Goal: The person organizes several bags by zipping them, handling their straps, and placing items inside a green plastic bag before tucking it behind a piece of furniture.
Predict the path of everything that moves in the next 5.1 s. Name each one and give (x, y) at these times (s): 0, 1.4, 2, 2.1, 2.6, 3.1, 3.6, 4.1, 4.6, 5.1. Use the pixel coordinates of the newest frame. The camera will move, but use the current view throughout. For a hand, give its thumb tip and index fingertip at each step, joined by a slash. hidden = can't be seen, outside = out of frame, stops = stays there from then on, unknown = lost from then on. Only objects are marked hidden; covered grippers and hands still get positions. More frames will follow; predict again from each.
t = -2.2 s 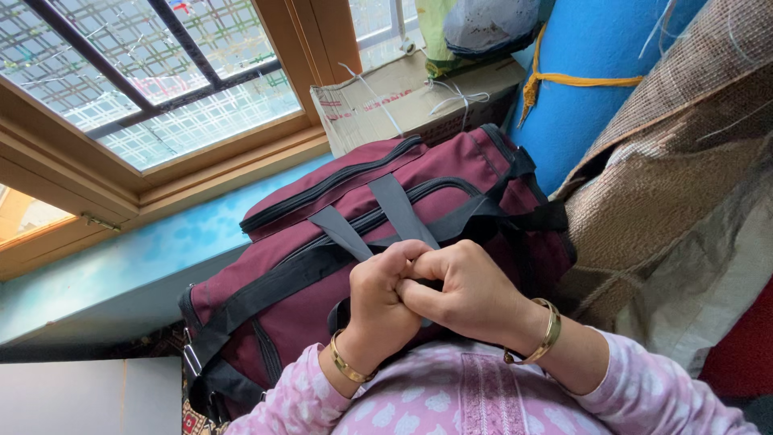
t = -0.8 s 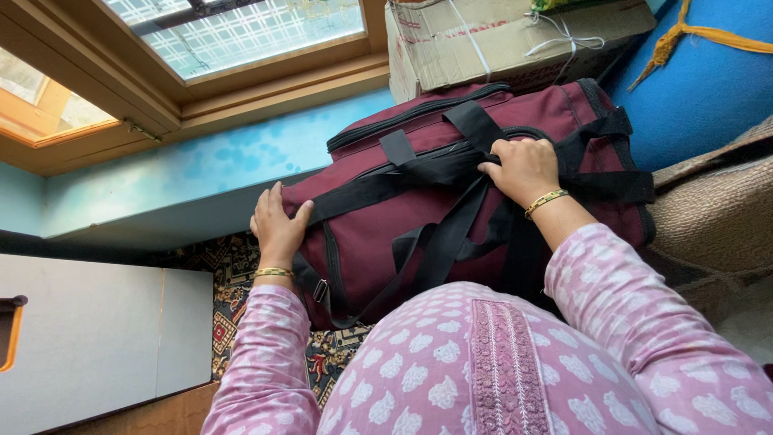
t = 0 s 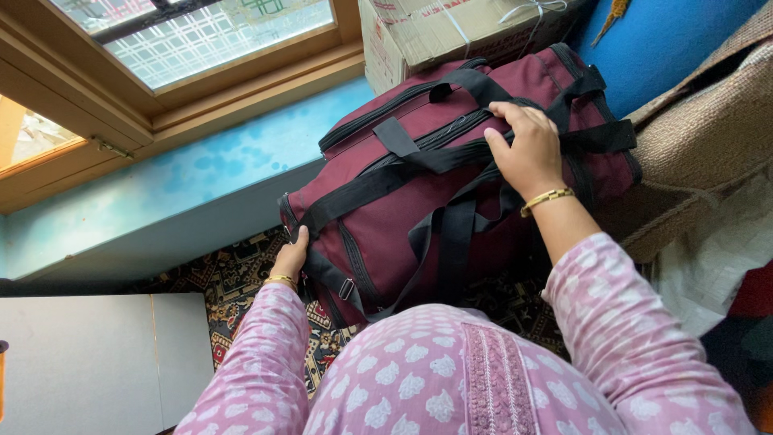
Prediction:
maroon duffel bag: (453, 187) (443, 193) (462, 164) (469, 167) (477, 165) (477, 164) (479, 170) (457, 173) (459, 169) (446, 177)
left hand: (305, 226)/(297, 245) (326, 265)/(291, 231) (364, 209)/(372, 203) (389, 200)/(401, 205) (387, 211)/(360, 198) (401, 187)/(365, 182) (392, 205)/(363, 180) (361, 221)/(359, 205) (376, 249)/(384, 224) (396, 228)/(402, 217)
right hand: (487, 135)/(492, 109) (427, 286)/(491, 290) (498, 216)/(507, 236) (510, 212)/(511, 242) (487, 254)/(483, 256) (495, 221)/(488, 235) (489, 237)/(483, 258) (452, 267)/(470, 274) (420, 285)/(445, 281) (462, 337)/(484, 319)

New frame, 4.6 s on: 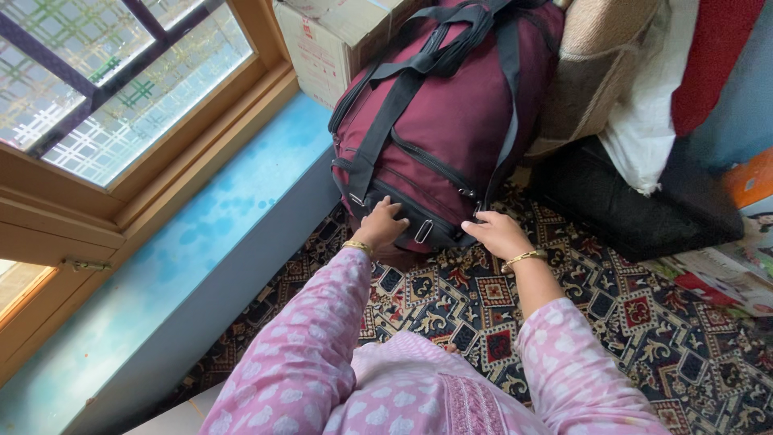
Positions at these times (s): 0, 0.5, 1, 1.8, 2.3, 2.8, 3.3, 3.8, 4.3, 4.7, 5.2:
left hand: (406, 223)/(398, 202) (429, 183)/(427, 173) (413, 204)/(415, 196) (668, 351)/(667, 340) outside outside outside outside unknown
right hand: (466, 225)/(478, 215) (533, 232)/(537, 214) (598, 303)/(598, 283) outside outside outside outside outside outside outside outside

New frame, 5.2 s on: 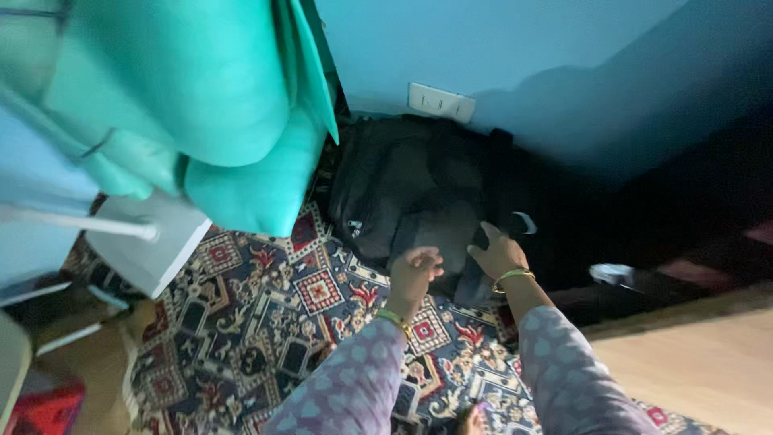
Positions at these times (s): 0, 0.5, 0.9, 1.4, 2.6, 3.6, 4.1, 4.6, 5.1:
left hand: (434, 255)/(437, 250) (415, 251)/(420, 249) (410, 253)/(414, 250) (419, 264)/(422, 266) outside unknown
right hand: (470, 249)/(488, 221) (449, 230)/(466, 201) (459, 222)/(466, 203) (422, 246)/(433, 226) outside unknown

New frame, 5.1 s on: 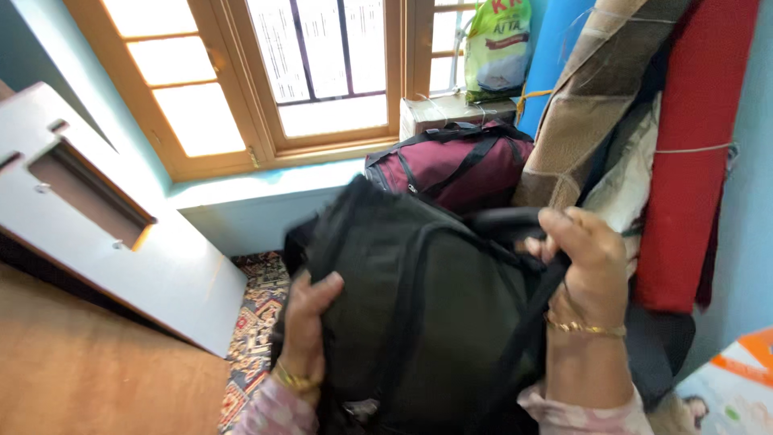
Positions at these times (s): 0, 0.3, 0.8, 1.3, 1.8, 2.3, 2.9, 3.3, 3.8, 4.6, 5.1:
dark olive duffel bag: (429, 314) (394, 122) (388, 21) (449, 84) (454, 89) (460, 87) (449, 90) (440, 73) (458, 80) stops
left hand: (333, 282)/(349, 261) (317, 117)/(323, 90) outside (417, 11)/(415, 20) (399, 113)/(384, 123) (417, 98)/(401, 110) (410, 112)/(394, 112) (428, 99)/(420, 85) (534, 146)/(540, 136) (677, 269)/(697, 268) outside
right hand: (551, 218)/(560, 241) (474, 36)/(478, 62) outside outside/(489, 4) (483, 60)/(496, 51) (492, 77)/(502, 75) (496, 83)/(505, 80) (487, 99)/(497, 90) (540, 168)/(553, 161) (672, 293)/(697, 301) outside

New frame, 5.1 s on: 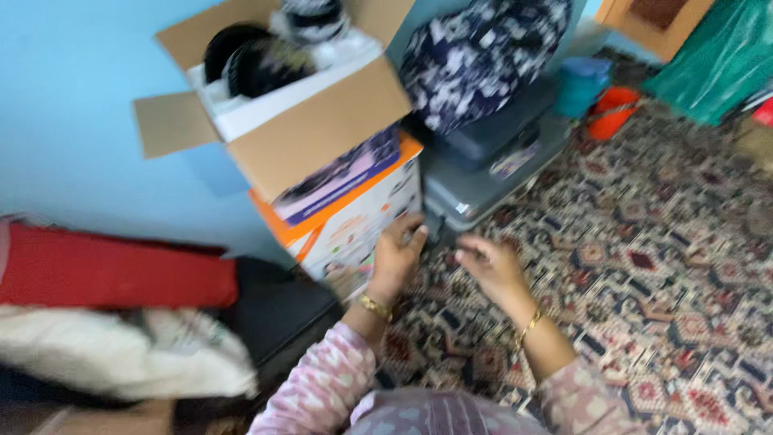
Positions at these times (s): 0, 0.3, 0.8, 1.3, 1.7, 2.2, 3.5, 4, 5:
navy floral duffel bag: (483, 60) (483, 60) (483, 60) (483, 60) (480, 54) (472, 67) (389, 150) (359, 261) (347, 195)
left hand: (424, 231)/(421, 219) (480, 184)/(474, 174) (465, 105)/(457, 104) (453, 61)/(427, 66) (441, 62)/(411, 75) (441, 69)/(415, 91) (358, 309)/(334, 317) outside unknown
right hand: (459, 258)/(459, 245) (524, 206)/(520, 198) (510, 130)/(509, 125) (523, 47)/(521, 43) (521, 2)/outside (510, 33)/(521, 33) (368, 70)/(349, 59) (308, 119)/(298, 98) (257, 83)/(200, 56)

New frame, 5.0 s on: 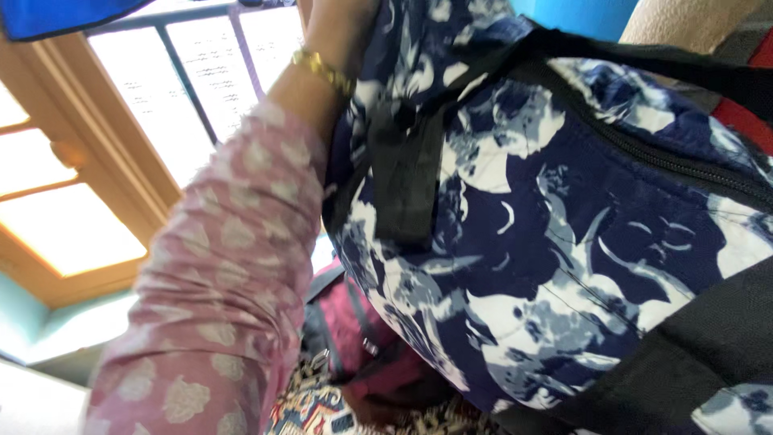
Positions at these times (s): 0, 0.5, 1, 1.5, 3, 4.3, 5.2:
navy floral duffel bag: (556, 217) outside outside outside outside outside hidden
right hand: (715, 174)/(771, 144) outside outside outside (541, 35)/(575, 24) (381, 272)/(397, 280) outside

